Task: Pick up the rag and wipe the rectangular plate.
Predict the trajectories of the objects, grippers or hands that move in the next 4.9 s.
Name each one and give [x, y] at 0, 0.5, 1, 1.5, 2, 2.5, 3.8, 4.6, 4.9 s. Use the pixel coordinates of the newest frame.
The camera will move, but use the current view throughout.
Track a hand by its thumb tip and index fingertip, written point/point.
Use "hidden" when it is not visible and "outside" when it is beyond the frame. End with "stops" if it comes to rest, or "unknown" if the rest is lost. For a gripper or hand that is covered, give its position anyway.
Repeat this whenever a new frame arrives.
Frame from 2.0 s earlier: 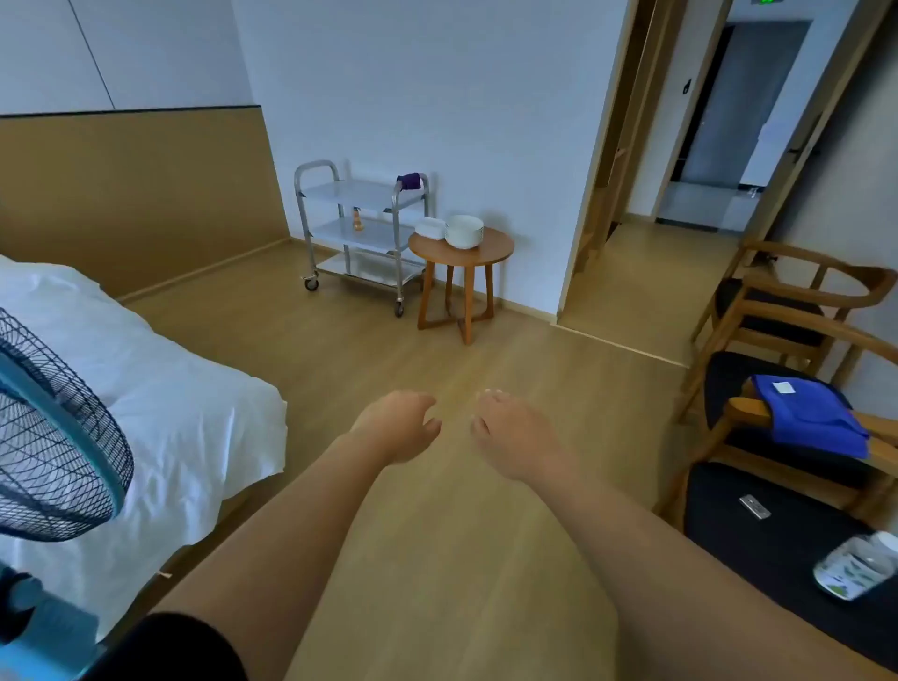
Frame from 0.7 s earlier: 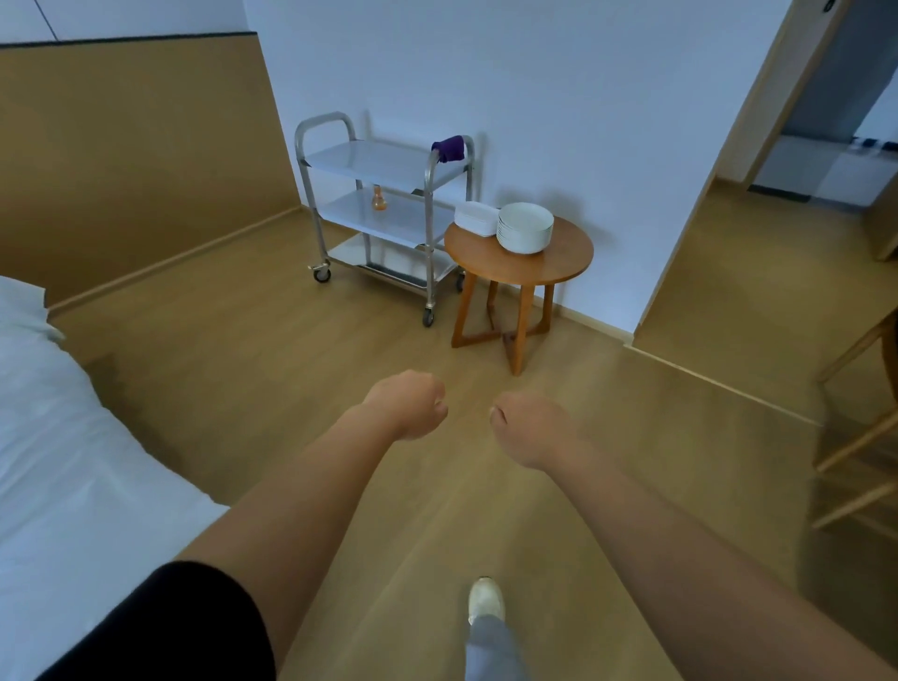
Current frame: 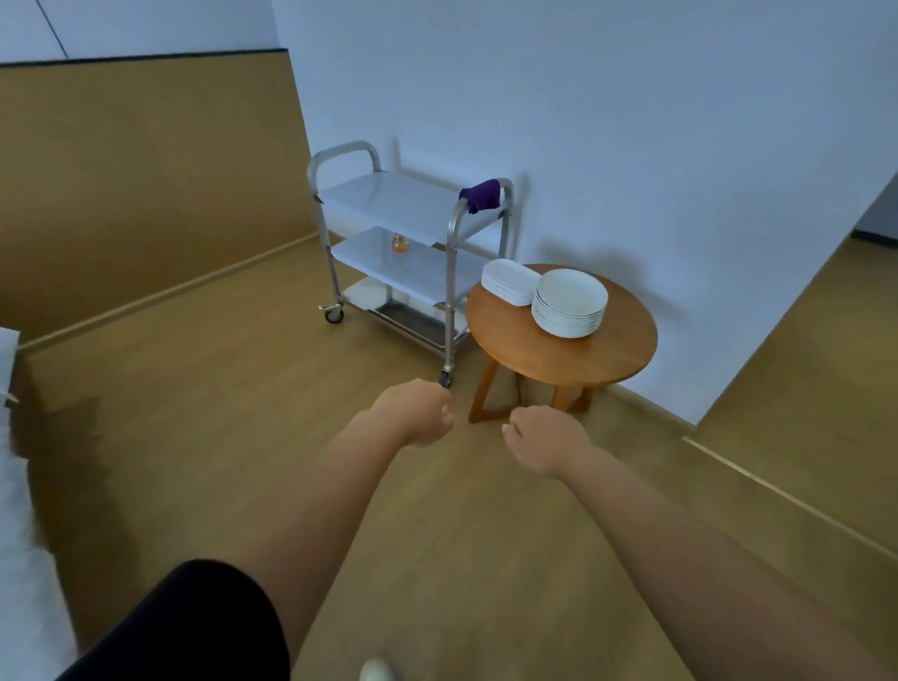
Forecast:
purple rag: [481, 195] [481, 195] [481, 195] [481, 195] [481, 195] [481, 191] [515, 272] [513, 281] [513, 279]
left hand: [449, 408]/[438, 417] [423, 269]/[417, 279] [434, 218]/[431, 227] [458, 181]/[463, 172] [468, 188]/[475, 181] [459, 193]/[468, 188] [491, 259]/[488, 264] [492, 266]/[489, 268] [499, 253]/[503, 263]
right hand: [506, 415]/[516, 432] [464, 288]/[472, 301] [454, 231]/[457, 242] [471, 199]/[473, 204] [472, 198]/[480, 195] [472, 194]/[474, 190] [516, 259]/[530, 262] [520, 265]/[535, 275] [521, 267]/[536, 272]

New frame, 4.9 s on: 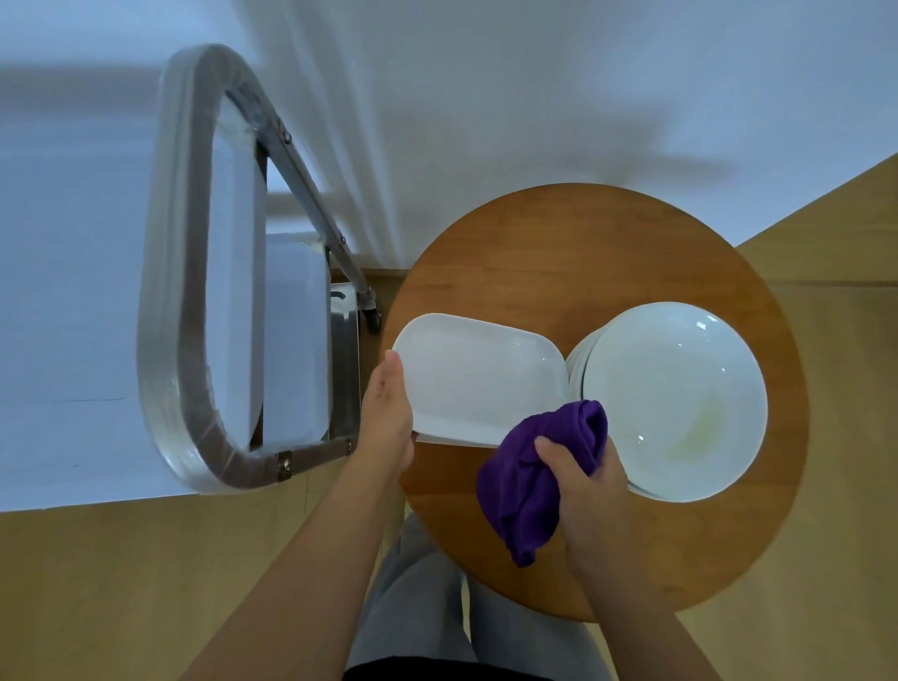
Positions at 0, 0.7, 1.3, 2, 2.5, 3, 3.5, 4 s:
purple rag: [533, 470] [433, 425] [509, 419] [642, 374] [749, 338] [830, 198] [709, 309] outside
white rectangular plate: [480, 379] [491, 421] [626, 453] [767, 543] [746, 376] [690, 385] [771, 236] [862, 344]
left hand: [390, 346]/[413, 350] [350, 378]/[422, 393] [411, 348]/[496, 373] [556, 331]/[620, 418] [367, 205]/[487, 266] [617, 225]/[626, 268] [515, 120]/[563, 300] [642, 136]/[763, 290]
right hand: [538, 433]/[580, 414] [416, 432]/[454, 382] [469, 542]/[427, 361] [636, 363]/[657, 255] [893, 279]/outside outside [835, 262]/outside unknown

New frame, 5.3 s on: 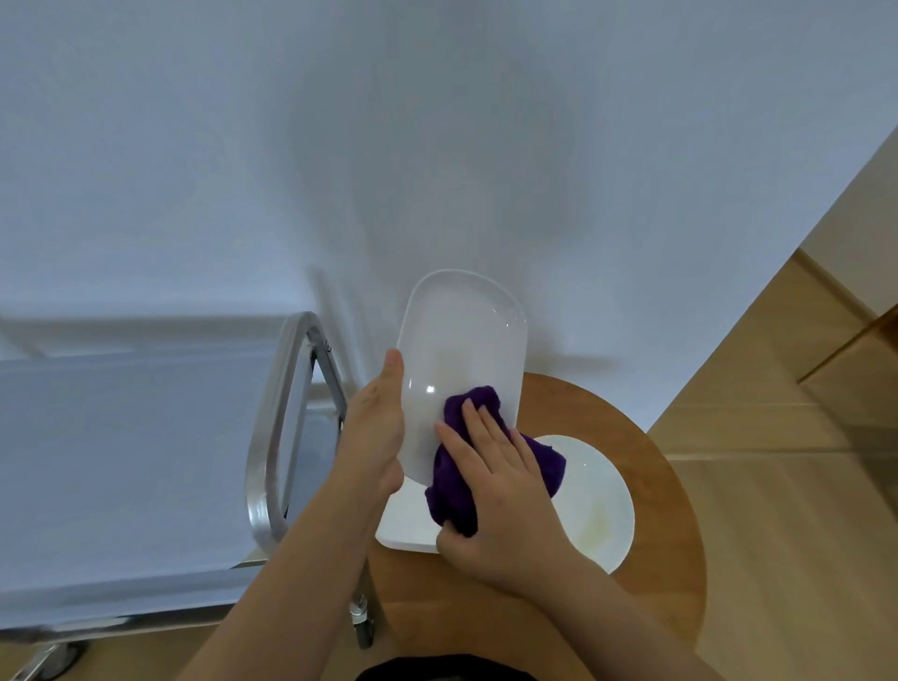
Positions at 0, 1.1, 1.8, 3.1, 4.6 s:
purple rag: [477, 456] [497, 351] [511, 384] [557, 361] [520, 419]
white rectangular plate: [460, 379] [447, 455] [449, 430] [480, 364] [520, 461]
left hand: [393, 345]/[428, 369] [443, 430]/[464, 396] [424, 412]/[454, 371] [425, 320]/[457, 321] [475, 398]/[493, 415]
right hand: [433, 525]/[433, 425] [473, 400]/[471, 290] [472, 389]/[490, 343] [525, 368]/[545, 291] [496, 429]/[483, 363]

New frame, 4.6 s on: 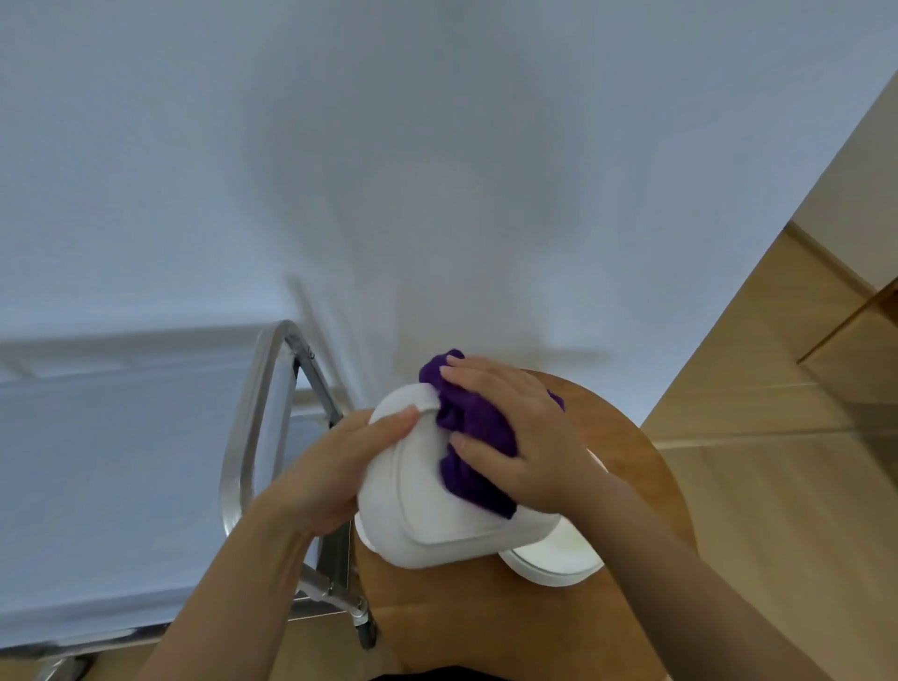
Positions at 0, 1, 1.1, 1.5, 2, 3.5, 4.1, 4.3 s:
purple rag: [474, 428] [617, 579] [621, 608] outside [547, 671] [468, 569] [463, 525] [463, 521]
white rectangular plate: [452, 480] [531, 513] [521, 550] [472, 630] [459, 608] [420, 583] stops
white rectangular plate: [415, 500] [415, 500] [415, 500] [415, 500] [415, 500] [415, 500] [394, 515] [395, 535]
left hand: [423, 411]/[449, 424] [463, 533]/[434, 456] [447, 608]/[428, 499] [392, 640]/[409, 637] [398, 617]/[400, 617] [353, 513]/[354, 511] [328, 505]/[347, 506] [324, 522]/[354, 515]
right hand: [449, 441]/[435, 372] [589, 536]/[570, 512] [577, 560]/[567, 538] [536, 658]/[541, 657] [530, 631]/[541, 637] [463, 551]/[476, 527] [460, 511]/[480, 489] [452, 503]/[482, 479]

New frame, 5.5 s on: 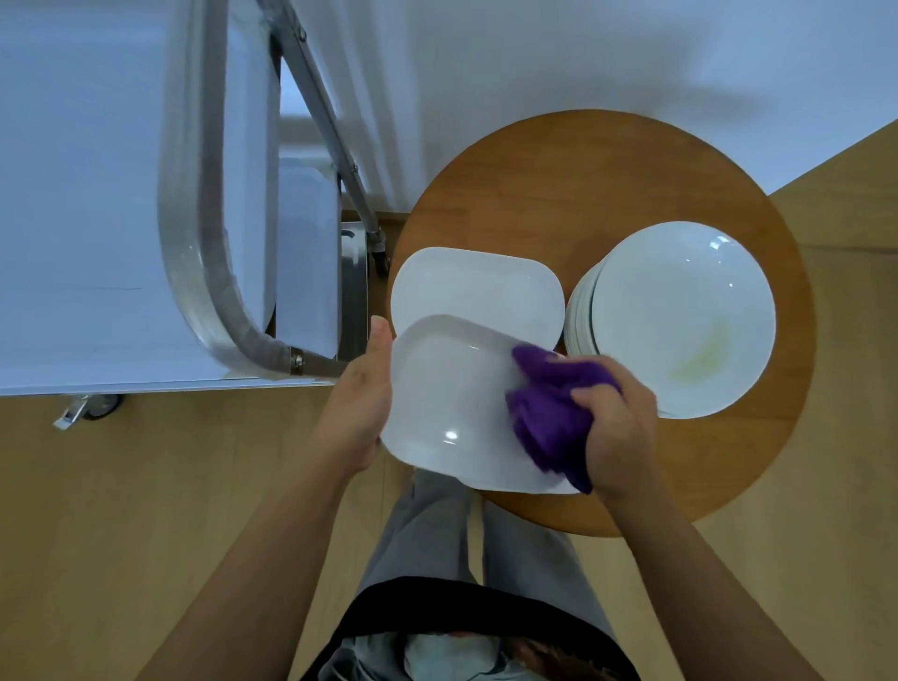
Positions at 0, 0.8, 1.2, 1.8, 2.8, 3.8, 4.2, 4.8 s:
purple rag: [557, 411] [532, 388] [586, 369] [607, 303] [607, 309] [581, 424] [614, 436] [501, 365]
white rectangular plate: [480, 403] [525, 455] [491, 388] [527, 305] [511, 317] [509, 310] [506, 339] [552, 373]
left hand: [374, 310]/[417, 349] [449, 344]/[453, 385] [379, 294]/[405, 335] [425, 331]/[450, 311] [459, 275]/[480, 278] [408, 240]/[436, 275] [438, 366]/[446, 315] [471, 321]/[504, 318]
right hand: [560, 386]/[547, 358] [498, 403]/[503, 348] [562, 363]/[574, 318] [600, 274]/[621, 275] [573, 309]/[643, 232] [546, 413]/[572, 363] [607, 401]/[606, 359] [452, 346]/[456, 264]

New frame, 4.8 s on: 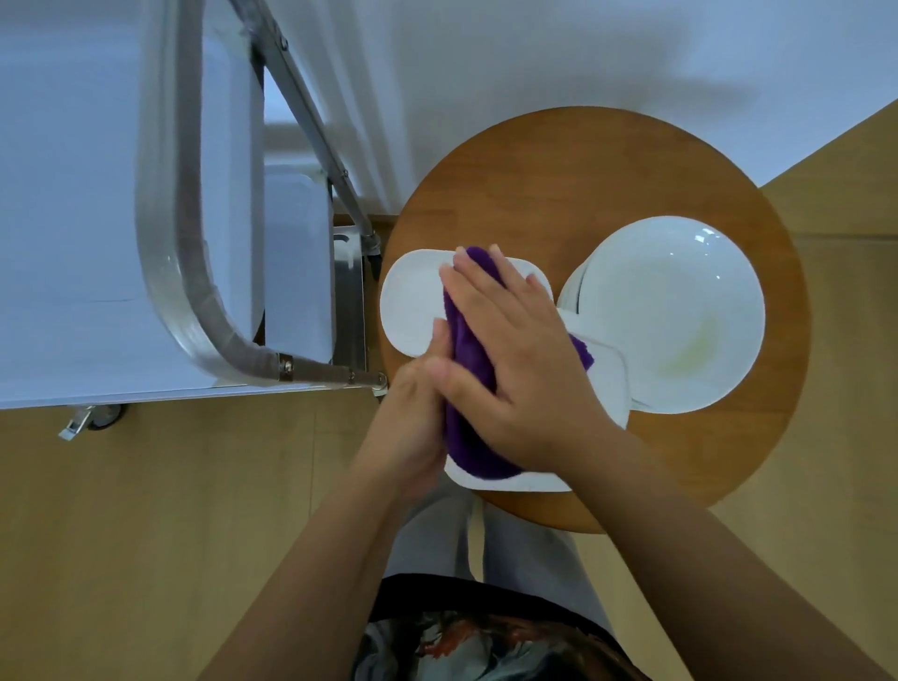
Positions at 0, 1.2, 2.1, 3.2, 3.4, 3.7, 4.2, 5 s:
purple rag: [480, 365] [574, 419] [673, 556] [587, 482] [539, 435] [498, 380] [511, 368] [555, 385]
white rectangular plate: [533, 372] [478, 386] [547, 462] [515, 439] [515, 439] [515, 439] [515, 439] hidden
white rectangular plate: [428, 299] [428, 299] [428, 299] [428, 299] [428, 299] [428, 299] [459, 288] [515, 488]
left hand: [450, 322]/[485, 319] [349, 347]/[419, 327] [458, 437]/[464, 433] [413, 373]/[393, 365] [401, 334]/[376, 333] [398, 315]/[378, 324] [396, 312]/[391, 298] [367, 340]/[420, 360]
right hand: [429, 348]/[433, 267] [578, 420]/[564, 377] [622, 479]/[617, 489] [556, 424]/[564, 432] [510, 396]/[533, 380] [482, 346]/[502, 316] [511, 335]/[530, 300] [512, 386]/[545, 260]

